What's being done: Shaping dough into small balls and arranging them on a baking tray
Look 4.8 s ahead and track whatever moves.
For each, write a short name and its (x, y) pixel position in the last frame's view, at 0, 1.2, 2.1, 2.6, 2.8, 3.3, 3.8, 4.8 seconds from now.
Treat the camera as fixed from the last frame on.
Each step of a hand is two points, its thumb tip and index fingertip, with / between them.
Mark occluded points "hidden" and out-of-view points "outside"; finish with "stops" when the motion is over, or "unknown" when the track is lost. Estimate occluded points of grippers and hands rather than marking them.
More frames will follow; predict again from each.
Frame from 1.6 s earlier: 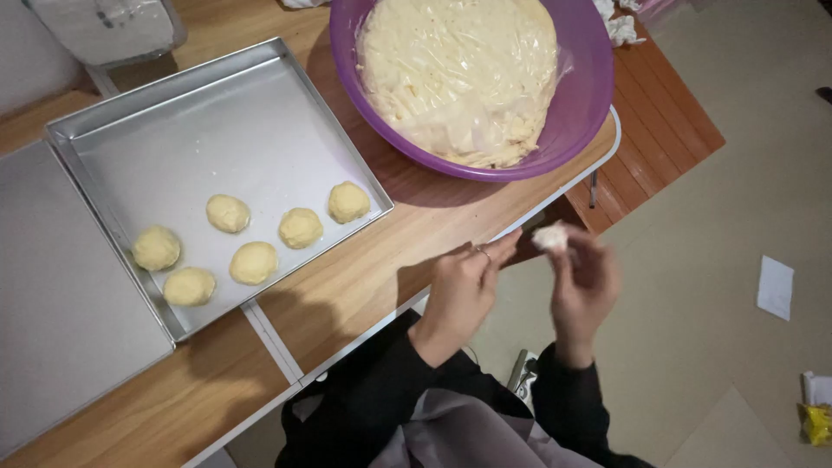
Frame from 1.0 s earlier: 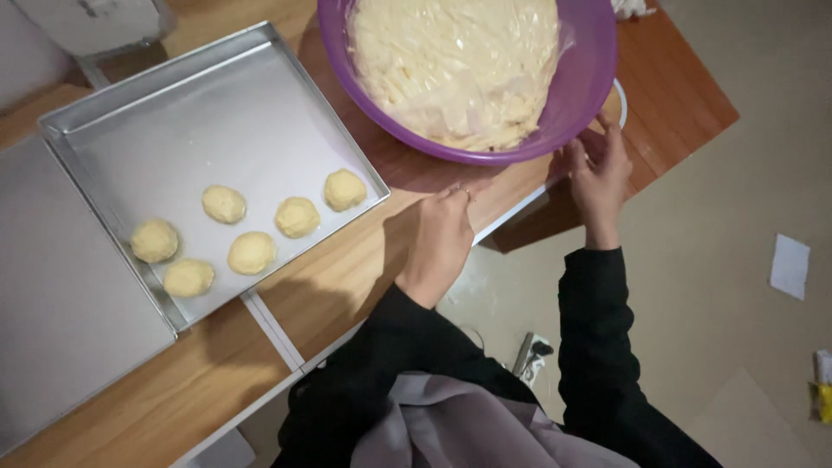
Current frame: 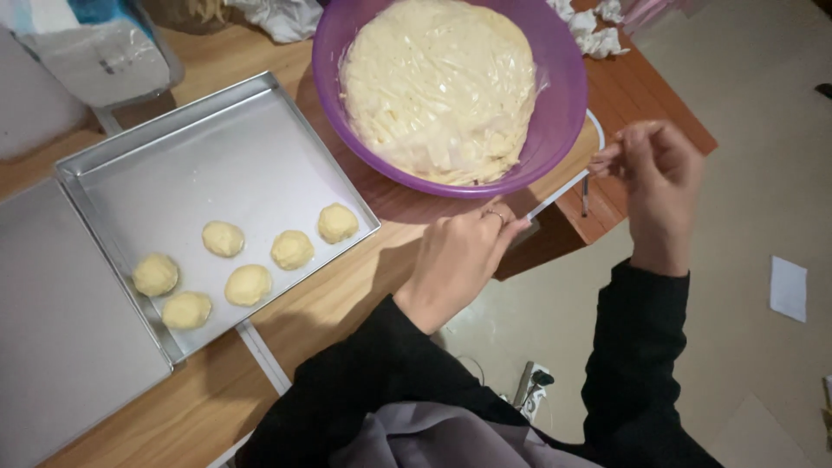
left hand: (525, 224)/(500, 237) (383, 52)/outside (422, 131)/(455, 112) (417, 100)/(424, 99) (442, 122)/(448, 120) (461, 123)/(445, 137) (420, 84)/(421, 85) (416, 89)/(410, 83)
right hand: (629, 132)/(618, 140) (464, 38)/(415, 3) (527, 68)/(528, 56) (498, 161)/(519, 145) (486, 170)/(512, 144) (506, 144)/(523, 139) (508, 158)/(465, 147) (498, 147)/(462, 105)

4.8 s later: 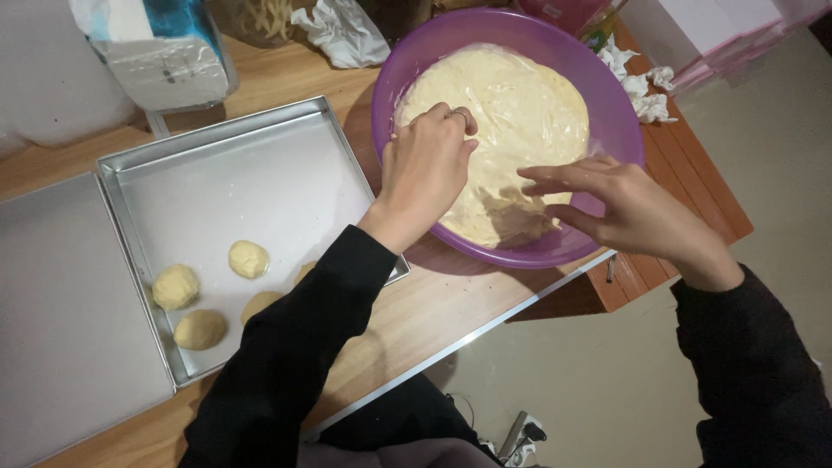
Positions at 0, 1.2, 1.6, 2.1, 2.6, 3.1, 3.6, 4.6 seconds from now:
clear plastic wrap sheet: (495, 133) (491, 130) (487, 130) (479, 132) (478, 133) (476, 135) (470, 136) (481, 125)
small piece of yellow dough: hidden hidden hidden (542, 197) (516, 206) (548, 190) (512, 203) (564, 189)
left hand: (473, 142)/(467, 135) (475, 150)/(471, 144) (483, 153)/(478, 150) (475, 152)/(469, 150) (477, 156)/(472, 154) (475, 157)/(471, 156) (476, 165)/(469, 166) (531, 208)/(540, 210)
right hand: (548, 217)/(519, 170) (543, 216)/(532, 182) (499, 220)/(539, 227) (549, 205)/(546, 187) (508, 228)/(520, 200) (553, 202)/(549, 181) (547, 209)/(527, 210) (600, 200)/(575, 182)

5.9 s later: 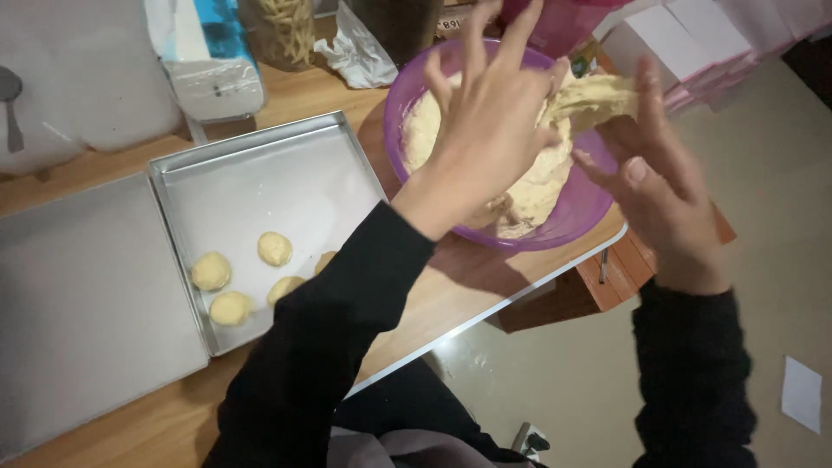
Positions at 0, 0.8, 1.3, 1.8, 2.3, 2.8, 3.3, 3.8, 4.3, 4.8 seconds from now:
small piece of yellow dough: (591, 99) (475, 141) (427, 187) (400, 193) (364, 209) (367, 230) (347, 222) (311, 228) (300, 220) (305, 209)
left hand: (549, 139)/(556, 92) (463, 139)/(463, 112) (446, 183)/(431, 176) (423, 190)/(421, 171) (370, 206)/(366, 187) (365, 225)/(372, 213) (337, 220)/(351, 204) (290, 218)/(321, 209) (277, 247)/(244, 208) (312, 244)/(269, 203)
right hand: (631, 159)/(658, 58) (576, 149)/(560, 95) (520, 193)/(552, 110) (534, 238)/(553, 138) (487, 129)/(477, 91) (545, 153)/(527, 114) (501, 158)/(490, 132) (308, 243)/(305, 217) (327, 219)/(332, 196) (323, 210)/(333, 193)

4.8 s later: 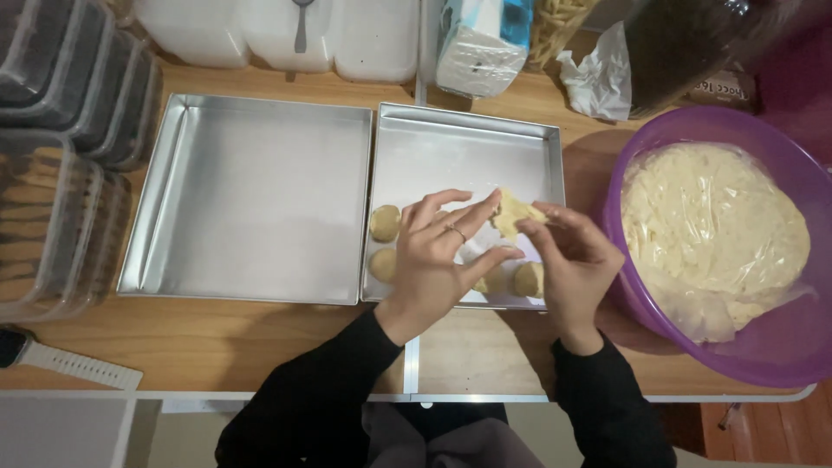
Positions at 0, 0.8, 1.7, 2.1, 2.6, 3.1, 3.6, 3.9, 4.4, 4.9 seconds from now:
small piece of yellow dough: (516, 214) (518, 216) (510, 219) (536, 202) (530, 227) (541, 293) (516, 334) (523, 324) (482, 231) (547, 205)
left hand: (511, 252)/(498, 197) (492, 224)/(496, 205) (508, 246)/(495, 203) (513, 239)/(501, 218) (504, 243)/(503, 222) (496, 275)/(507, 277) (512, 325)/(539, 263) (515, 307)/(526, 306) (471, 228)/(468, 219) (497, 230)/(489, 174)
right hand: (522, 221)/(543, 210) (518, 233)/(549, 197) (512, 222)/(527, 213) (535, 208)/(546, 202) (541, 229)/(566, 211) (589, 289)/(588, 288) (517, 313)/(515, 240) (489, 294)/(479, 232) (514, 253)/(466, 226) (531, 223)/(565, 201)

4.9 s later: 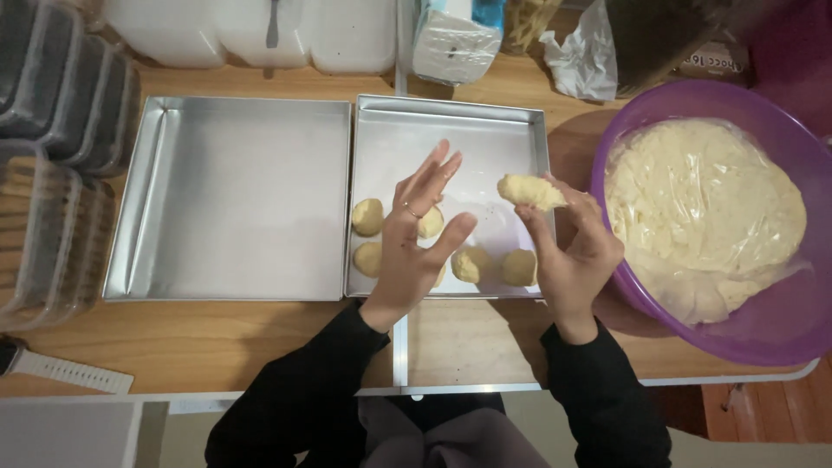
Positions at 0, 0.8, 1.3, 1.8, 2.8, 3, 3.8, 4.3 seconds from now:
small piece of yellow dough: (529, 191) (496, 219) (504, 302) (478, 323) (476, 239) (480, 222) (499, 210) (517, 238)
left hand: (475, 218)/(464, 162) (477, 227)/(475, 191) (484, 295)/(494, 286) (487, 325)/(508, 251) (469, 228)/(453, 179) (444, 204)/(438, 165) (490, 231)/(477, 193) (468, 233)/(483, 240)
right hand: (514, 211)/(546, 187) (533, 231)/(535, 221) (546, 313)/(529, 311) (486, 327)/(500, 236) (487, 240)/(490, 228) (495, 223)/(500, 219) (496, 224)/(518, 204) (547, 234)/(545, 228)

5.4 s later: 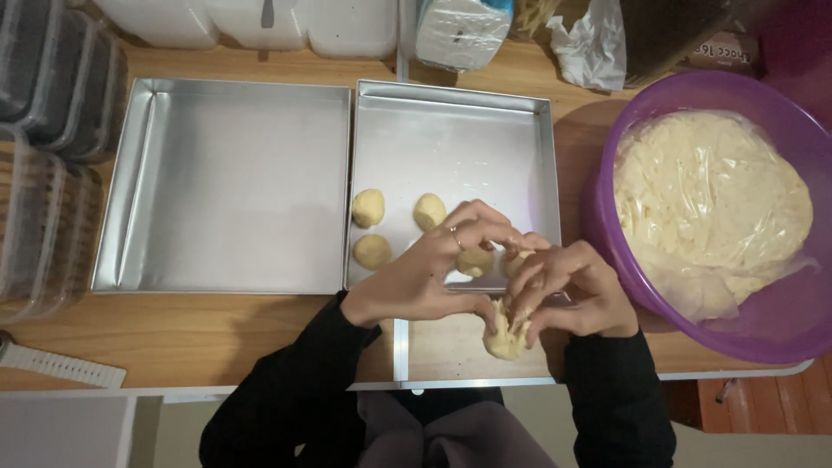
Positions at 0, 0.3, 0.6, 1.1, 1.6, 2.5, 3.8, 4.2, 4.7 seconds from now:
small piece of yellow dough: (506, 335) (478, 317) (472, 322) (479, 252) (511, 206) (493, 211) (494, 284) (488, 311) (472, 226)
left hand: (502, 319)/(529, 245) (488, 311)/(519, 225) (483, 307)/(511, 261) (476, 236)/(463, 193) (482, 225)/(473, 177) (480, 224)/(475, 196) (500, 291)/(514, 245) (491, 308)/(493, 292) (474, 206)/(467, 189)
right hand: (521, 334)/(539, 285) (496, 324)/(527, 232) (483, 303)/(498, 225) (485, 274)/(485, 232) (514, 223)/(532, 201) (503, 221)/(511, 194) (498, 296)/(517, 237) (495, 294)/(502, 215) (501, 241)/(504, 208)

